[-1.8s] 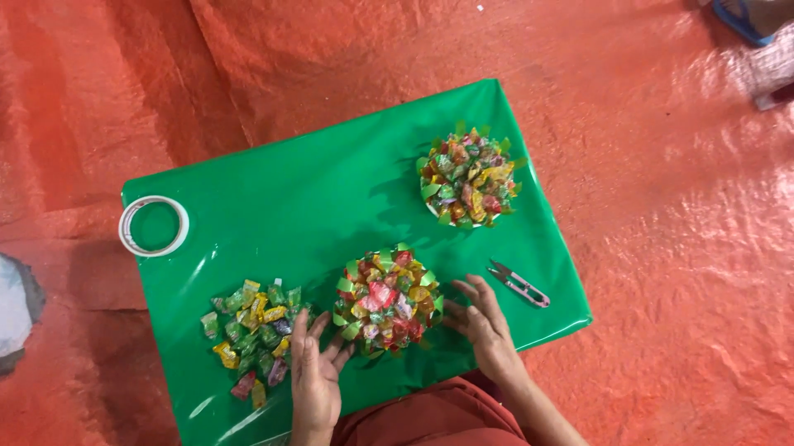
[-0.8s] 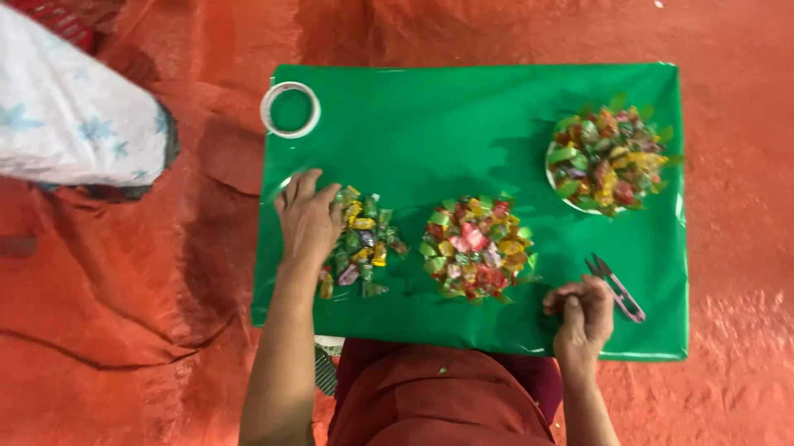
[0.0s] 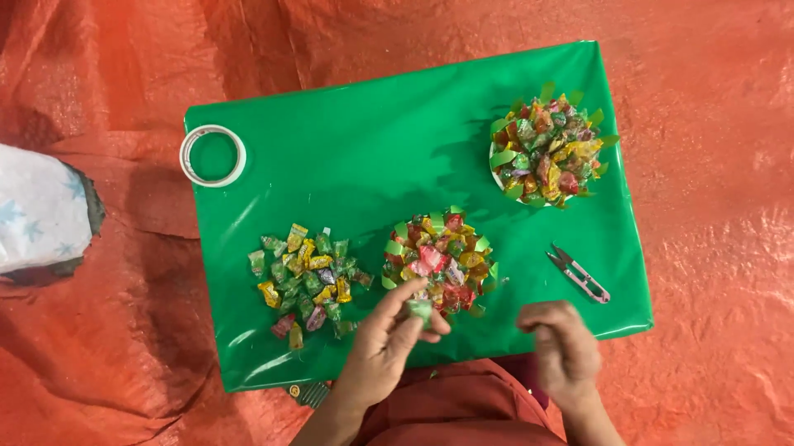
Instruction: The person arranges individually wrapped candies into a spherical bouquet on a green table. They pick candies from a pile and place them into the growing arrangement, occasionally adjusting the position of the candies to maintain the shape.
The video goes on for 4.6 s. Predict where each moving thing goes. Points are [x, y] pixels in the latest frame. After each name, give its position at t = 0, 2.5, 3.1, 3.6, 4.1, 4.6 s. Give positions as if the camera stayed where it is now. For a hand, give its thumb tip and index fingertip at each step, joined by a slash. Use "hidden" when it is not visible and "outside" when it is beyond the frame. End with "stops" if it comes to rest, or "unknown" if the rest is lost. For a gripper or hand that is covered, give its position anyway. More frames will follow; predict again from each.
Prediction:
green wrapped candy: [419, 310] [344, 326] stops
purple wrapped candy: [316, 318] [316, 318] [345, 324] [379, 330] [436, 329] [455, 340]
left hand: [418, 322]/[424, 281] [300, 295]/[298, 286] [317, 324]/[316, 313] [378, 343]/[377, 314] [434, 341]/[432, 311] [451, 359]/[442, 323]

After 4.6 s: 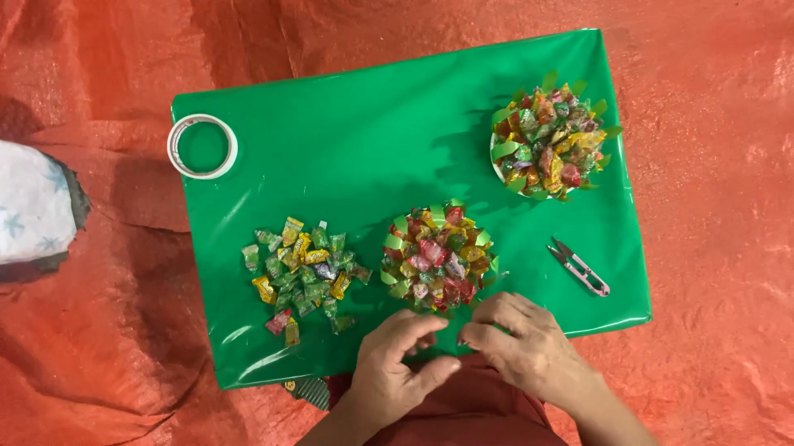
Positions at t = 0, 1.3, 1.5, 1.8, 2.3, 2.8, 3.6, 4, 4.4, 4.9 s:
purple wrapped candy: [462, 339] [455, 292] [454, 293] [444, 293] [445, 285] [447, 278] stops
left hand: [455, 358]/[446, 321] [430, 275]/[432, 279] [433, 270]/[434, 275] [431, 267]/[432, 269] [438, 264]/[438, 266] [440, 252]/[430, 269] [431, 255]/[422, 270] [406, 270]/[407, 267] [361, 293]/[357, 283] [280, 301]/[282, 294]
right hand: [470, 345]/[465, 339] [468, 304]/[468, 300] [461, 304]/[464, 301] [450, 303]/[454, 299] [451, 291]/[452, 290] [461, 283]/[451, 282] [447, 282]/[445, 279] [448, 289]/[446, 277] [447, 285]/[453, 277] [550, 301]/[540, 305]

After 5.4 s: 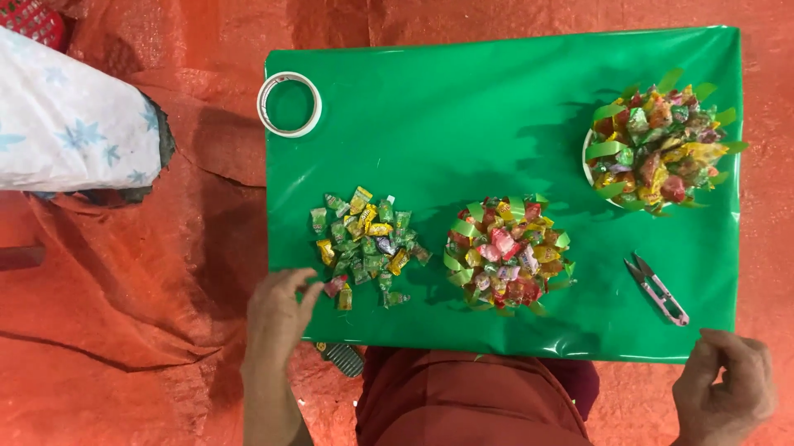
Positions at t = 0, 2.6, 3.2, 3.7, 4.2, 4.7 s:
yellow wrapped candy: [378, 229] hidden hidden [368, 240] [485, 300] [551, 238]
left hand: [321, 289]/[315, 274] [386, 230]/[383, 219] [371, 229]/[366, 215] [359, 237]/[361, 228] [474, 302]/[474, 297] [483, 250]/[484, 247]

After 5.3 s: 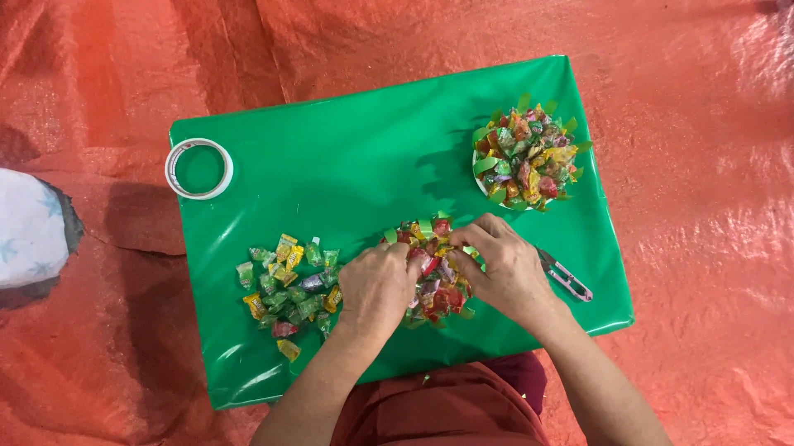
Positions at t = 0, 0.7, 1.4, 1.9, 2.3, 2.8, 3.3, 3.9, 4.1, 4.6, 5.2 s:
yellow wrapped candy: [294, 258] [294, 258] [294, 258] [294, 258] [293, 254] [400, 364] [411, 374] [451, 339] [445, 332] [422, 288] [425, 292]
left hand: [420, 259]/[403, 264] [424, 263]/[417, 257] [344, 253]/[338, 247] [289, 270]/[279, 253] [293, 261]/[288, 257] [322, 302]/[325, 298] [406, 376]/[403, 369] [449, 352]/[444, 332] [433, 342]/[432, 332] [407, 295]/[415, 284] [414, 292]/[417, 291]
right hand: [453, 252]/[449, 245] [446, 250]/[446, 243] [453, 233]/[449, 231] [531, 278]/[521, 271] [547, 303]/[537, 299] [470, 327]/[461, 312] [495, 352]/[483, 345] [462, 345]/[452, 335] [473, 342]/[463, 333] [505, 327]/[494, 324] [507, 325]/[494, 321]

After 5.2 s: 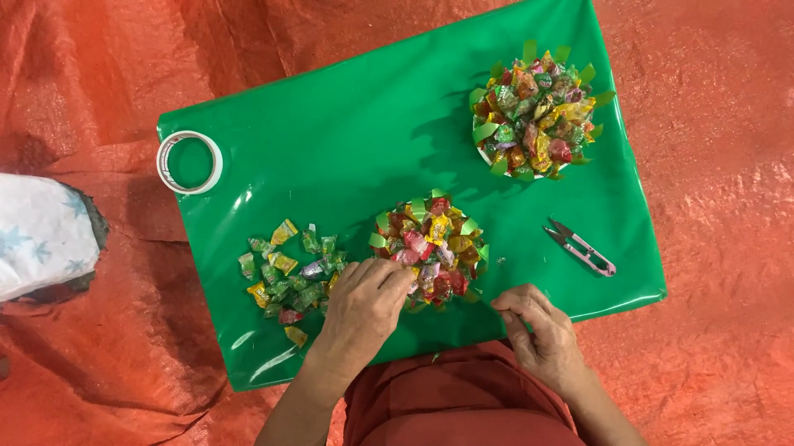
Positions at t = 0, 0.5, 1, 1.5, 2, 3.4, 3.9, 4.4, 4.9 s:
pale yellow wrapped candy: [283, 233] [283, 233] [283, 233] [283, 233] [283, 233] [276, 244] [448, 361] [425, 355] [396, 259]
left hand: [407, 280]/[408, 279] [410, 278]/[414, 281] [412, 276]/[416, 279] [407, 278]/[410, 282] [412, 275]/[414, 279] [286, 256]/[277, 237] [445, 377]/[457, 374] [409, 342]/[403, 345] [383, 258]/[378, 266]
right hand: [508, 311]/[494, 307] [432, 280]/[430, 275] [433, 277]/[429, 275] [438, 283]/[432, 275] [436, 276]/[430, 271] [588, 270]/[580, 270] [460, 365]/[435, 333] [432, 354]/[424, 343] [440, 289]/[431, 278]

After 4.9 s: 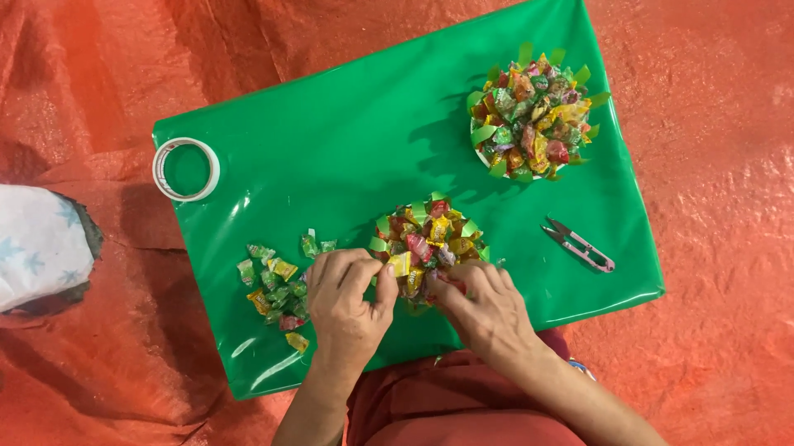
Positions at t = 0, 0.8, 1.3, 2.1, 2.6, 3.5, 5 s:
pale yellow wrapped candy: [398, 264] [403, 267] [285, 276] [293, 264] stops
left hand: [386, 264]/[381, 272] [393, 264]/[388, 276] [268, 280]/[269, 290] [401, 280]/[396, 294] [413, 273]/[410, 281] [419, 268]/[414, 279] [412, 266]/[411, 281]
right hand: [443, 293]/[434, 282] [441, 273]/[435, 272] [439, 283]/[428, 290] [438, 274]/[438, 275] [438, 276]/[435, 275] [435, 272]/[433, 269] [430, 278]/[425, 272]

